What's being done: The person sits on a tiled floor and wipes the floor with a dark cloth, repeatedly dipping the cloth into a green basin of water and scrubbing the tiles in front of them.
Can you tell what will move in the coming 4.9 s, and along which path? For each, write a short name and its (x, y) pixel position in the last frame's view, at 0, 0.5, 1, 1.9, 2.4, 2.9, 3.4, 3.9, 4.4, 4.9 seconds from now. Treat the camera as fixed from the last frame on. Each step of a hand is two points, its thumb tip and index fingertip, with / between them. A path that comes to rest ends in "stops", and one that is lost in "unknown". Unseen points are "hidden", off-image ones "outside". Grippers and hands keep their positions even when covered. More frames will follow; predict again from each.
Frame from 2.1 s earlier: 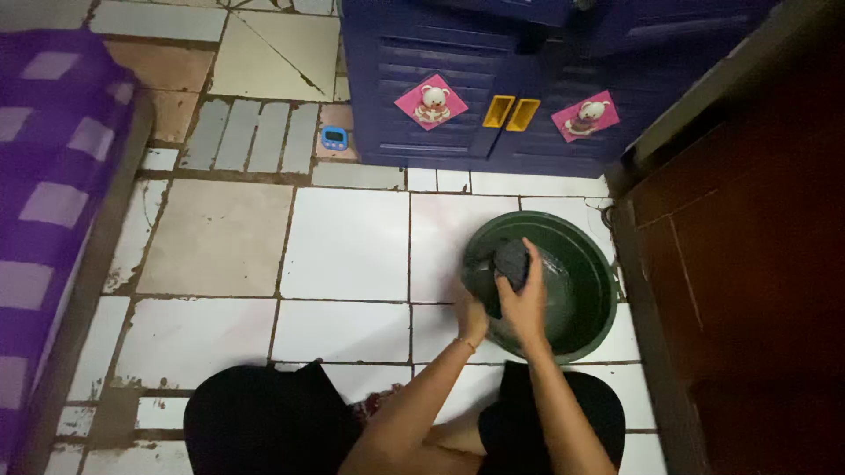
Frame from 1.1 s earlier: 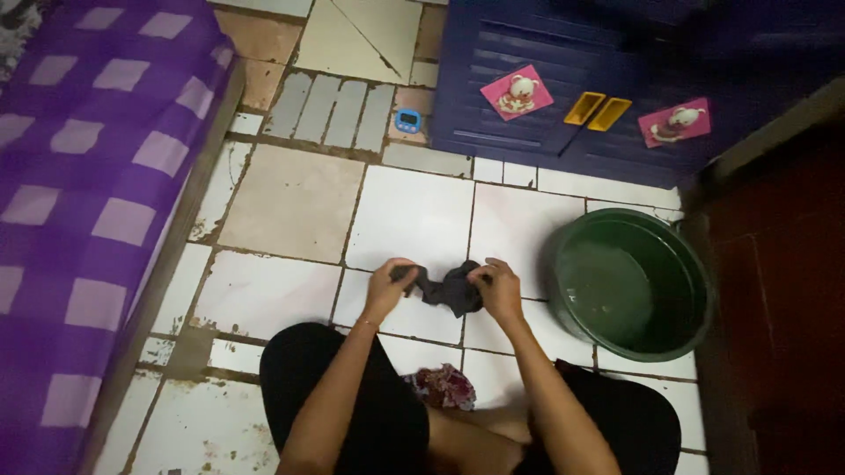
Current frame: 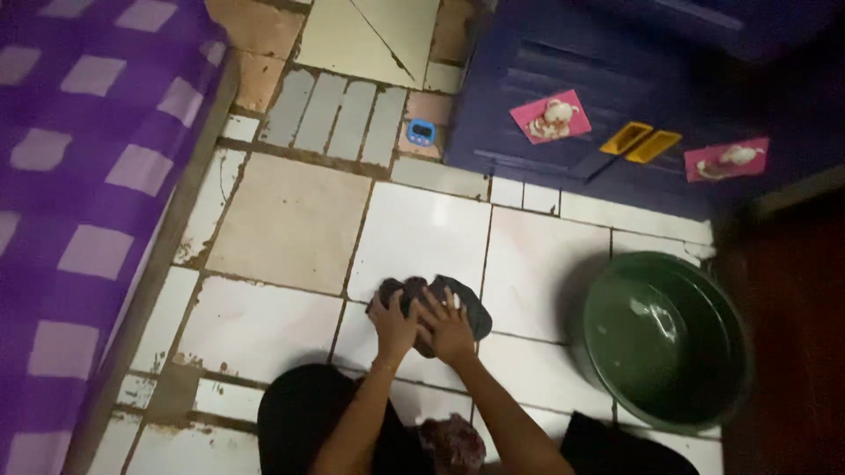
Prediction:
dark cloth: (436, 311) (510, 275) (417, 274) (311, 228) (480, 212) (310, 218) (312, 220) (511, 257) (406, 308) (498, 316)
left hand: (415, 300)/(400, 293) (445, 306)/(440, 303) (355, 267)/(336, 260) (303, 263)/(279, 251) (305, 260)/(283, 250) (304, 263)/(279, 249) (298, 258)/(275, 244) (305, 258)/(283, 249) (342, 269)/(311, 257) (403, 303)/(385, 283)
right hand: (415, 327)/(412, 302) (505, 279)/(526, 272) (403, 312)/(398, 282) (322, 251)/(308, 225) (469, 225)/(490, 210) (305, 248)/(295, 224) (317, 253)/(304, 224) (487, 260)/(514, 253) (414, 342)/(408, 315) (461, 323)/(484, 304)

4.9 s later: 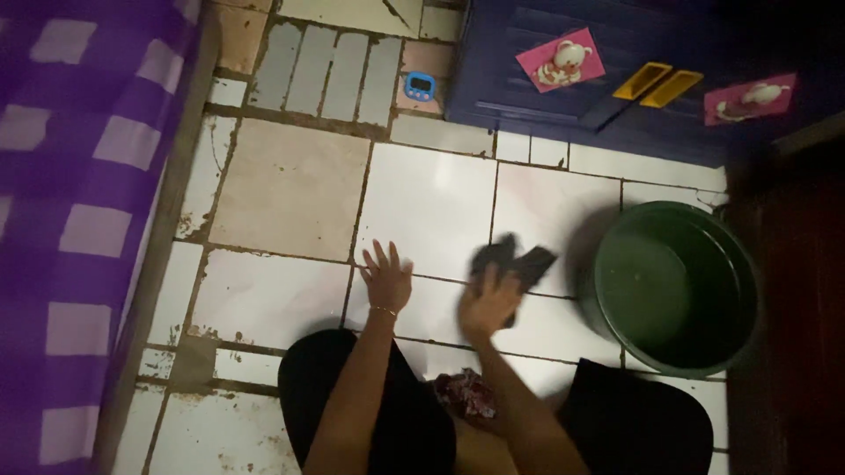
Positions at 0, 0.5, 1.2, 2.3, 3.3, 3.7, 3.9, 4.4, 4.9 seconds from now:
dark cloth: (507, 273) (475, 303) (457, 293) (518, 245) (534, 221) (489, 261) (459, 232) (548, 251) (398, 250)
left hand: (411, 264)/(391, 245) (411, 260)/(392, 240) (429, 270)/(406, 243) (434, 270)/(409, 240) (437, 265)/(411, 236) (436, 265)/(411, 236) (437, 266)/(411, 236) (436, 263)/(412, 235) (380, 279)/(365, 251)
right hand: (470, 281)/(492, 262) (478, 336)/(474, 305) (445, 322)/(441, 287) (509, 265)/(517, 229) (522, 226)/(538, 203) (464, 275)/(481, 248) (452, 251)/(449, 216) (521, 264)/(545, 245) (379, 281)/(380, 249)

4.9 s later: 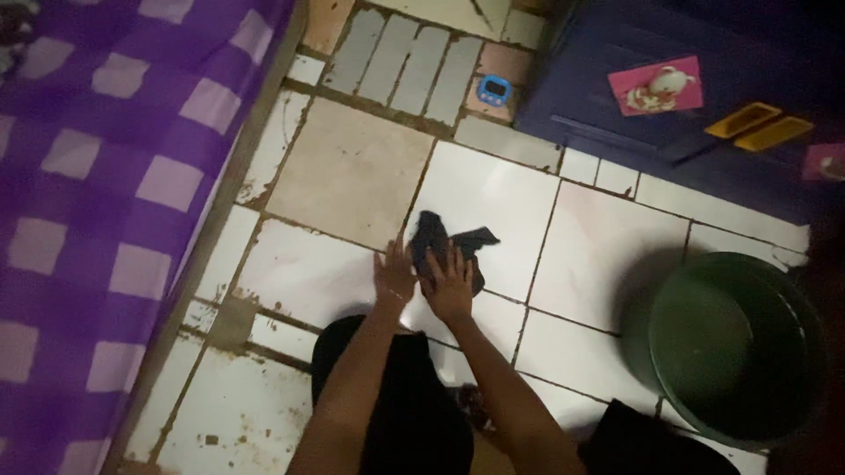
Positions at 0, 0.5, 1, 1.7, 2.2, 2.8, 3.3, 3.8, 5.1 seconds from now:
dark cloth: (445, 251) (556, 279) (444, 290) (480, 287) (516, 259) (419, 223) (549, 225) (435, 205) (497, 194)
left hand: (420, 276)/(410, 245) (427, 310)/(407, 237) (430, 249)/(417, 226) (439, 254)/(425, 227) (439, 249)/(422, 224) (404, 211)/(379, 204) (423, 222)/(399, 201) (408, 228)/(384, 206) (407, 229)/(386, 204)
right hand: (421, 278)/(428, 247) (539, 293)/(560, 268) (422, 328)/(411, 295) (446, 306)/(463, 276) (511, 278)/(517, 244) (411, 251)/(404, 221) (522, 227)/(555, 218) (397, 197)/(396, 175) (497, 201)/(511, 175)

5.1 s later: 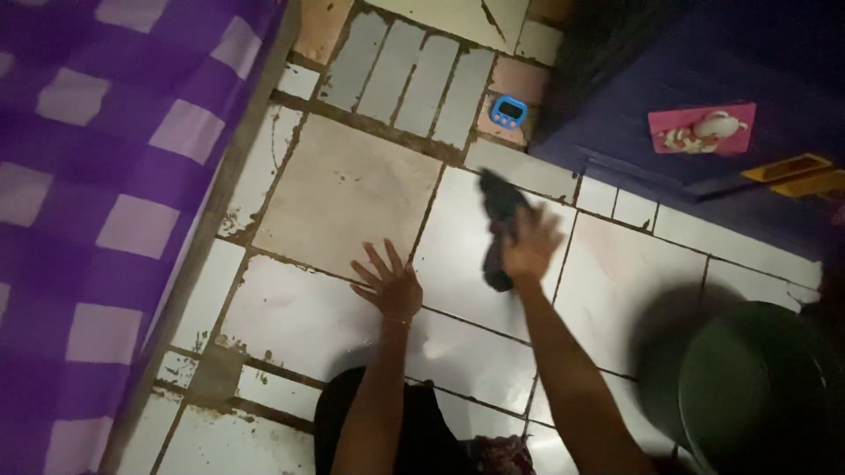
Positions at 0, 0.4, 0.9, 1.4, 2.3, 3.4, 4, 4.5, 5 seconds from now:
dark cloth: (504, 227) (564, 270) (408, 218) (570, 250) (599, 347) (563, 378) (571, 363) (501, 316) (404, 236)
left hand: (408, 266)/(385, 241) (409, 263)/(386, 240) (407, 260)/(384, 237) (406, 259)/(385, 235) (455, 290)/(453, 264) (462, 310)/(463, 279) (466, 311)/(469, 280) (512, 326)/(496, 279) (415, 250)/(411, 229)
right hand: (505, 235)/(521, 207) (550, 266)/(588, 256) (407, 230)/(396, 205) (561, 245)/(596, 237) (580, 356)/(623, 340) (533, 373)/(568, 354) (541, 369)/(589, 347) (547, 302)/(544, 278) (534, 319)/(551, 298)

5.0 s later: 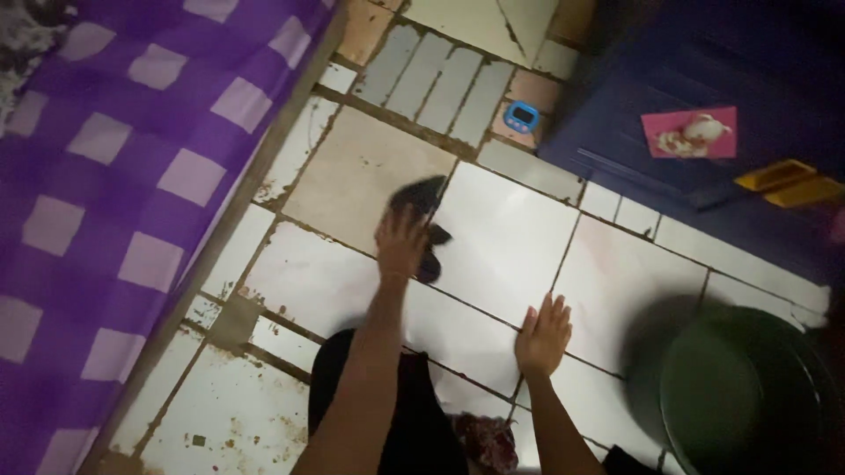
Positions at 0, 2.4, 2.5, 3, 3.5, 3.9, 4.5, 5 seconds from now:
dark cloth: (417, 222) (517, 259) (547, 256) (441, 228) (511, 251) (431, 250) (575, 349) (529, 336)
left hand: (425, 235)/(424, 216) (544, 262)/(533, 239) (574, 274)/(572, 247) (456, 222)/(438, 204) (523, 255)/(522, 230) (451, 245)/(430, 227) (545, 331)/(547, 310) (488, 315)/(479, 286)
right hand: (529, 310)/(548, 294) (533, 314)/(555, 294) (532, 314)/(555, 296) (535, 311)/(559, 293) (532, 310)/(554, 292) (533, 310)/(554, 292) (580, 343)/(595, 323) (510, 354)/(512, 321)

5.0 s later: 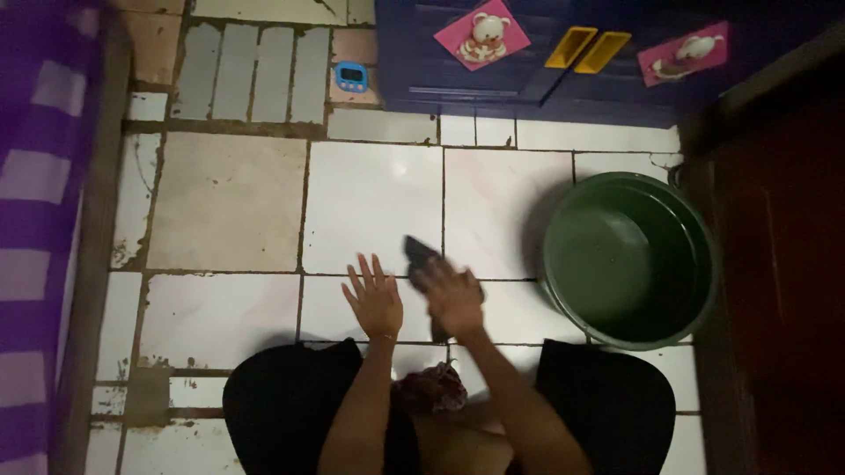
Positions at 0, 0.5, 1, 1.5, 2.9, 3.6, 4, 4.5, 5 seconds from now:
dark cloth: (438, 281) (444, 290) (504, 226) (430, 207) (507, 167) (522, 208) (438, 213) (510, 217) (420, 195)
left hand: (393, 279)/(374, 257) (394, 276)/(376, 253) (395, 275)/(377, 249) (402, 264)/(378, 240) (400, 252)/(376, 227) (400, 250)/(378, 227) stops
right hand: (429, 305)/(418, 275) (419, 303)/(419, 277) (482, 223)/(492, 202) (413, 220)/(406, 197) (491, 158)/(513, 148) (500, 199)/(523, 189) (416, 220)/(418, 197) (486, 213)/(509, 198) (398, 206)/(394, 186)

